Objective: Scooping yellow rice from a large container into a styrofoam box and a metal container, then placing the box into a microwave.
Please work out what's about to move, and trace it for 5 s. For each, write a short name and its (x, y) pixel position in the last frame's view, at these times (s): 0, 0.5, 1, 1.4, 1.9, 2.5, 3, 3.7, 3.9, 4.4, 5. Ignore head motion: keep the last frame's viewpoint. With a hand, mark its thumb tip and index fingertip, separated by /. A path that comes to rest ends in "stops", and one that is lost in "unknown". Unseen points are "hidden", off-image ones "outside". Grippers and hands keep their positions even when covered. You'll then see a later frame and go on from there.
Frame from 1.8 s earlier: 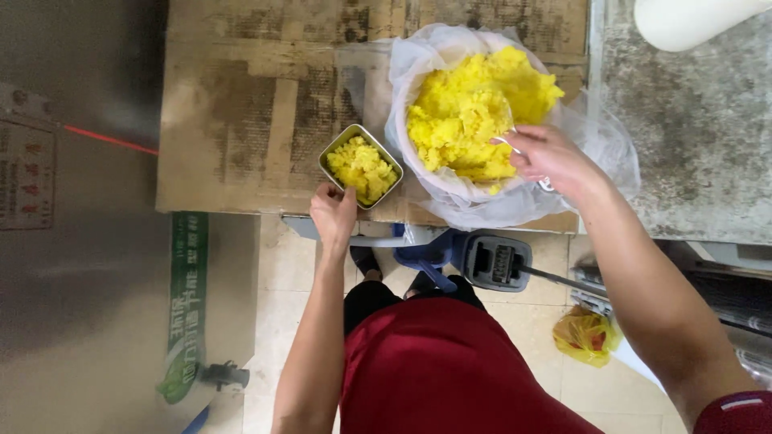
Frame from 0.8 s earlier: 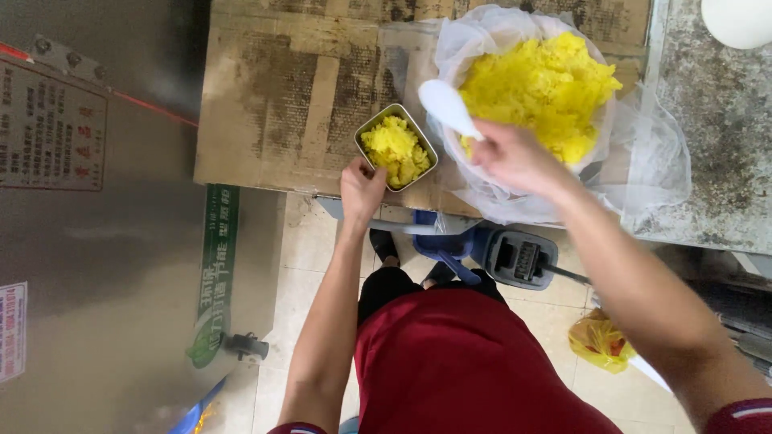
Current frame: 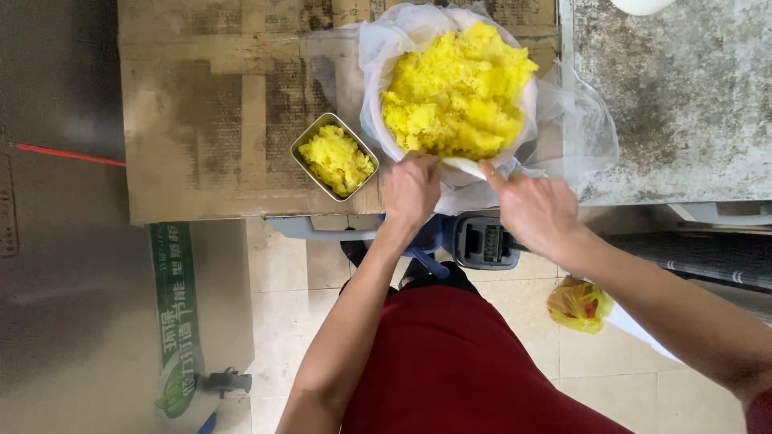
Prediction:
white plastic rice paddle: (473, 170) (468, 151) (452, 70) (449, 128) (423, 141) (421, 147) (433, 155) (477, 148) (474, 147) (463, 143) (459, 148)
left hand: (434, 166)/(436, 156) (420, 159)/(415, 151) (410, 87)/(405, 74) (397, 111)/(392, 97) (413, 167)/(407, 173) (422, 175)/(417, 171) (403, 146)/(395, 144) (441, 178)/(429, 163) (440, 181)/(435, 167) (436, 171)/(420, 147) (439, 171)/(417, 144)
right hand: (515, 200)/(486, 162) (510, 174)/(485, 146) (479, 103)/(464, 68) (492, 149)/(463, 123) (461, 161)/(433, 138) (465, 157)/(437, 138) (469, 165)/(449, 141) (511, 166)/(519, 173) (509, 159)/(500, 163) (474, 154)/(478, 163) (468, 159)/(470, 164)

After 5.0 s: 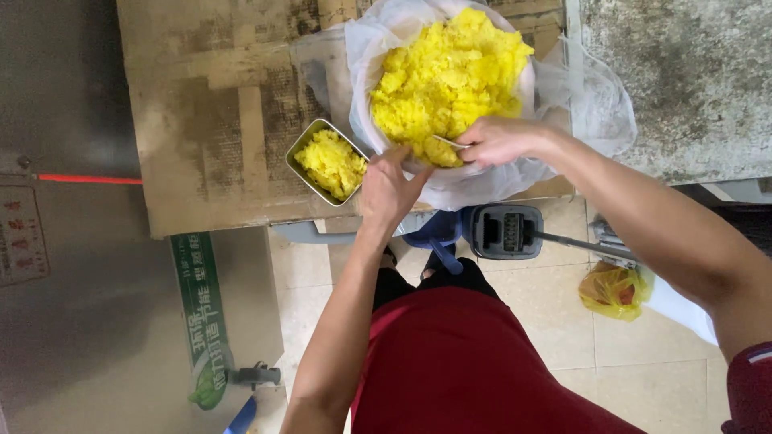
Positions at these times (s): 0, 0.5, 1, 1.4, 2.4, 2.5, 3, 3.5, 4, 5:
white plastic rice paddle: (454, 145) (463, 146) (472, 124) (370, 151) (406, 124) (444, 131) (445, 163) (450, 156) (433, 151) (362, 150)
left hand: (431, 172)/(407, 145) (432, 164)/(411, 137) (427, 136)/(412, 85) (284, 166)/(284, 159) (298, 170)/(303, 162) (318, 171)/(323, 163) (419, 186)/(417, 164) (406, 182)/(403, 175) (411, 192)/(411, 188) (298, 159)/(295, 143)
right hand: (463, 155)/(466, 160) (469, 154)/(486, 160) (481, 134)/(494, 142) (377, 164)/(382, 172) (424, 160)/(427, 132) (464, 163)/(462, 137) (468, 167)/(470, 170) (484, 172)/(501, 171) (469, 170)/(472, 173) (386, 180)/(371, 155)

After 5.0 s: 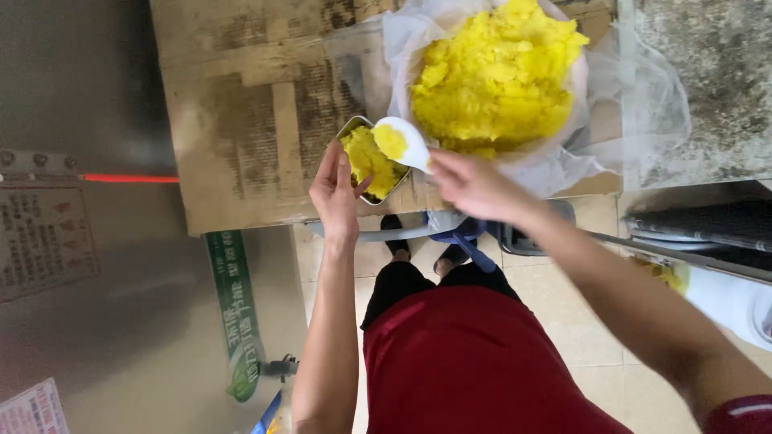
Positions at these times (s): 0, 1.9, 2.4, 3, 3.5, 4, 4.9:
white plastic rice paddle: (409, 147) hidden hidden (630, 98) (471, 74) (478, 73) (363, 160)

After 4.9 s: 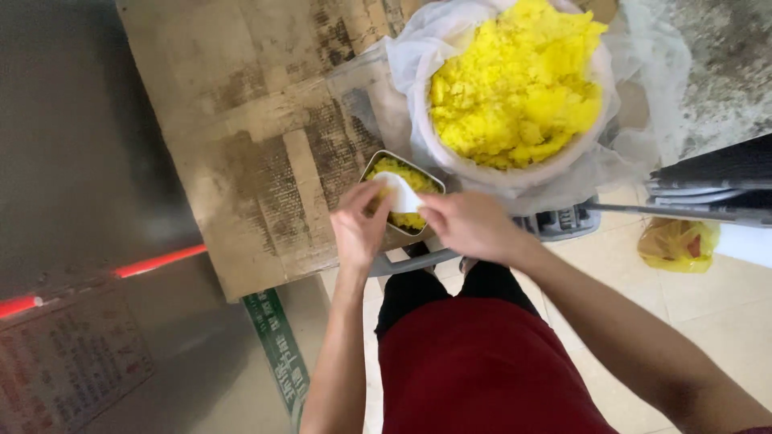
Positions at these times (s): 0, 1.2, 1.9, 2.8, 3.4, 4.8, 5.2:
white plastic rice paddle: (404, 197) (573, 132) (600, 46) (529, 39) (494, 49) (536, 119) (533, 126)
left hand: (386, 193)/(379, 180) (493, 195)/(492, 183) (491, 111)/(480, 106) (509, 1)/outside (465, 5)/(463, 9) (521, 101)/(532, 34) (495, 96)/(505, 54)
right hand: (427, 212)/(421, 198) (623, 150)/(595, 126) (627, 79)/(615, 49) (553, 30)/(555, 38) (501, 49)/(504, 54) (556, 114)/(544, 107) (557, 125)/(541, 120)

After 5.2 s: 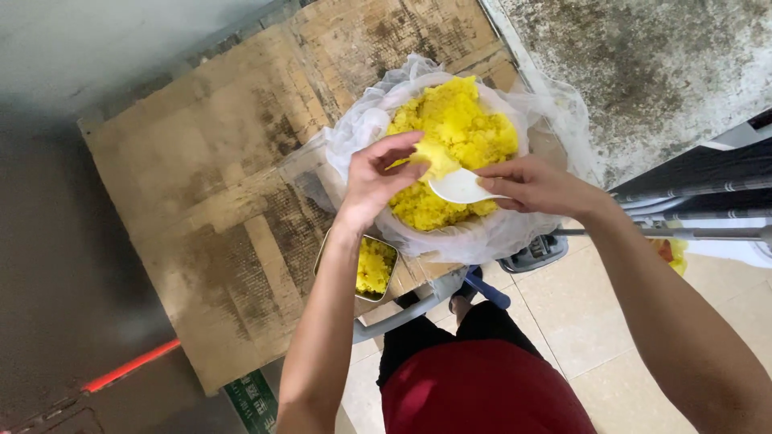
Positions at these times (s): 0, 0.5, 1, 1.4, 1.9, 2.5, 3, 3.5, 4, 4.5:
white plastic rice paddle: (468, 187) (475, 165) (462, 159) (455, 161) (488, 100) (451, 102) (431, 119) (429, 130) (416, 124) (424, 134)
clump of yellow rice: (434, 158) (377, 198) (313, 243) (338, 247) hidden hidden hidden hidden hidden hidden
left hand: (421, 174)/(423, 139) (481, 338)/(448, 280) (313, 265)/(295, 231) (338, 252)/(326, 238) (334, 229)/(331, 220) (408, 95)/(406, 84) (395, 92)/(395, 92) (377, 91)/(379, 92) (375, 94)/(378, 97) (338, 104)/(340, 89)
right hand: (488, 185)/(475, 180) (492, 173)/(483, 171) (477, 167)/(472, 158) (471, 170)/(468, 160) (506, 123)/(507, 97) (478, 96)/(488, 101) (442, 123)/(447, 131) (453, 120)/(463, 133) (437, 112)/(442, 110) (444, 131)/(448, 121)

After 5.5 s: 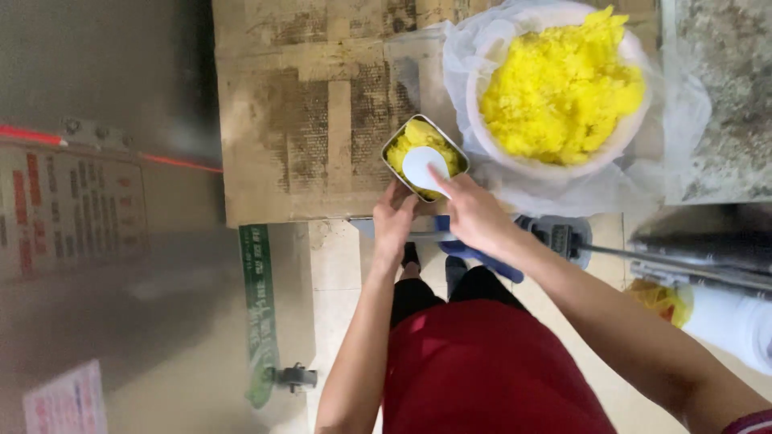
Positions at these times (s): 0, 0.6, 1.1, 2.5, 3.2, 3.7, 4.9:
white plastic rice paddle: (431, 172) (559, 95) (606, 150) (571, 102) (576, 134) (545, 135) (576, 94)
left hand: (415, 195)/(412, 176) (418, 198)/(413, 189) (433, 211)/(431, 203) (542, 109)/(524, 75) (549, 165)/(549, 154) (560, 176)/(553, 155) (583, 116)/(548, 100)
right hand: (455, 209)/(433, 164) (604, 109)/(579, 87) (672, 162)/(603, 141) (589, 108)/(598, 121) (608, 135)/(591, 131) (564, 148)/(558, 155) (574, 103)/(566, 103)

